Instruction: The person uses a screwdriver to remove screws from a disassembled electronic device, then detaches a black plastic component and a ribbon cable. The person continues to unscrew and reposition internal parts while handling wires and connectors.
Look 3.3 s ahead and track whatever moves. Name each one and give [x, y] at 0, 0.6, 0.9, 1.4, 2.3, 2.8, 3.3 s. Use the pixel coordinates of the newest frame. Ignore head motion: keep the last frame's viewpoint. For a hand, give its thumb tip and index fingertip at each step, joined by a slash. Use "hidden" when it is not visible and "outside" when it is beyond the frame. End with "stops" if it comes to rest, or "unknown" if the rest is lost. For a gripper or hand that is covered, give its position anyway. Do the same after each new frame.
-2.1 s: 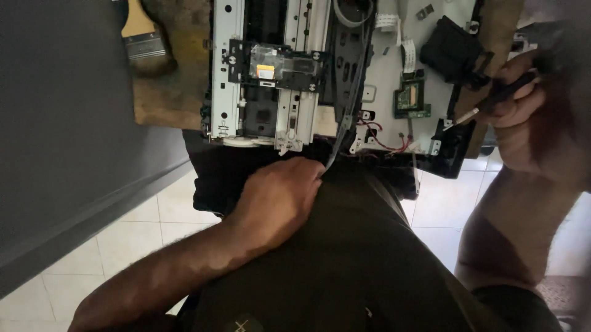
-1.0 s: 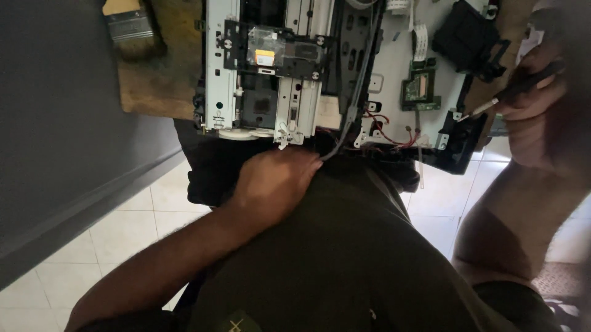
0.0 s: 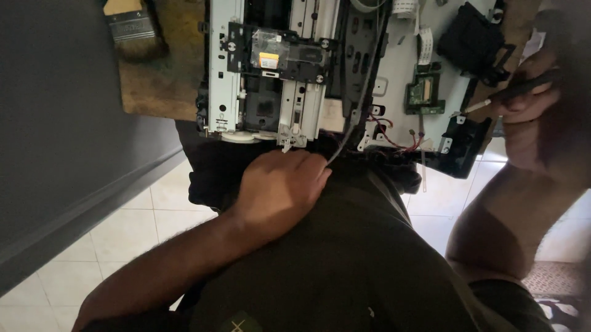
black-handled screwdriver: [511, 92] [508, 93] [510, 93] [508, 96] [502, 106] [498, 112] [487, 113]
left hand: [326, 172]/[314, 179] [302, 168]/[293, 176] [300, 174]/[295, 170] [302, 163]/[295, 168] [270, 122]/[264, 88] [282, 104]/[279, 39] [283, 98]/[282, 45]
right hand: [569, 74]/[532, 78] [552, 75]/[528, 73] [566, 85]/[542, 70] [548, 86]/[535, 78] unknown

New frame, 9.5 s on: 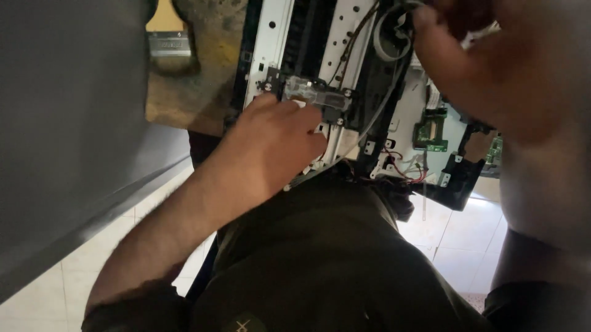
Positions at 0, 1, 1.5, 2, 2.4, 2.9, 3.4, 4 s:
thin black drive belt loop: [349, 48] [365, 43] [337, 111] [338, 109] [363, 112] [326, 133] [327, 138] [340, 114]
left hand: [291, 147]/[299, 153] [299, 146]/[303, 156] [289, 147]/[297, 160] [295, 142]/[310, 153] [355, 113]/[390, 71] [314, 104]/[339, 130] [316, 122]/[339, 153] [341, 108]/[348, 115]
right hand: [423, 9]/[437, 18] [433, 86]/[441, 59] [350, 149]/[348, 151] [339, 145]/[340, 140] [364, 122]/[369, 133] [335, 159]/[345, 165] [335, 156]/[339, 168] [333, 161]/[328, 169]

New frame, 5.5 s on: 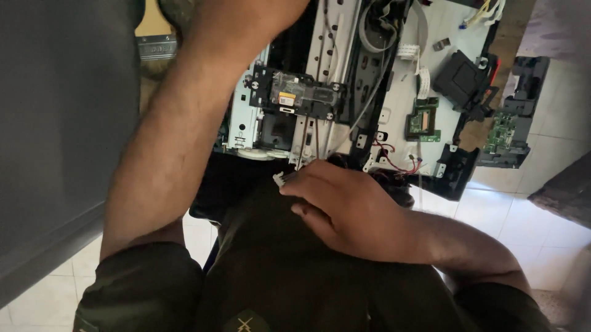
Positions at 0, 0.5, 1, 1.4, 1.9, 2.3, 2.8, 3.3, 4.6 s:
thin black drive belt loop: [319, 92] [314, 90] [321, 138] [351, 112] [339, 100] [329, 99] [331, 74] [322, 86] [315, 98]
right hand: [298, 205]/[284, 190] [293, 219]/[281, 210] [308, 215]/[290, 212] [363, 134]/[348, 153] [351, 80]/[343, 80] [342, 67]/[332, 65] [322, 60]/[320, 59] [339, 91]/[351, 92] [351, 14]/[360, 19]

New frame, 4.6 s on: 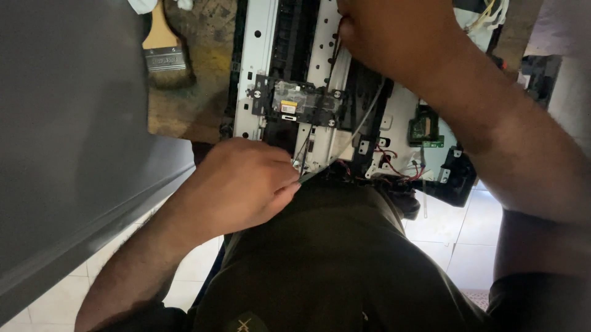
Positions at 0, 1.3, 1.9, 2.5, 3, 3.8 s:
thin black drive belt loop: [320, 101] [334, 91] [316, 111] stops
grey ribbon cable with white connector: [356, 132] [356, 132] [356, 132] [357, 130] [353, 134] [339, 189]
left hand: [290, 181]/[265, 196] [319, 149]/[322, 143] [248, 113]/[250, 65] [247, 106]/[243, 69] [244, 105]/[238, 75] [327, 201]/[325, 201]
right hand: [356, 18]/[365, 22] [344, 82]/[353, 76] [367, 131]/[361, 81] [346, 162]/[332, 151] [342, 157]/[336, 166] [349, 181]/[347, 186]

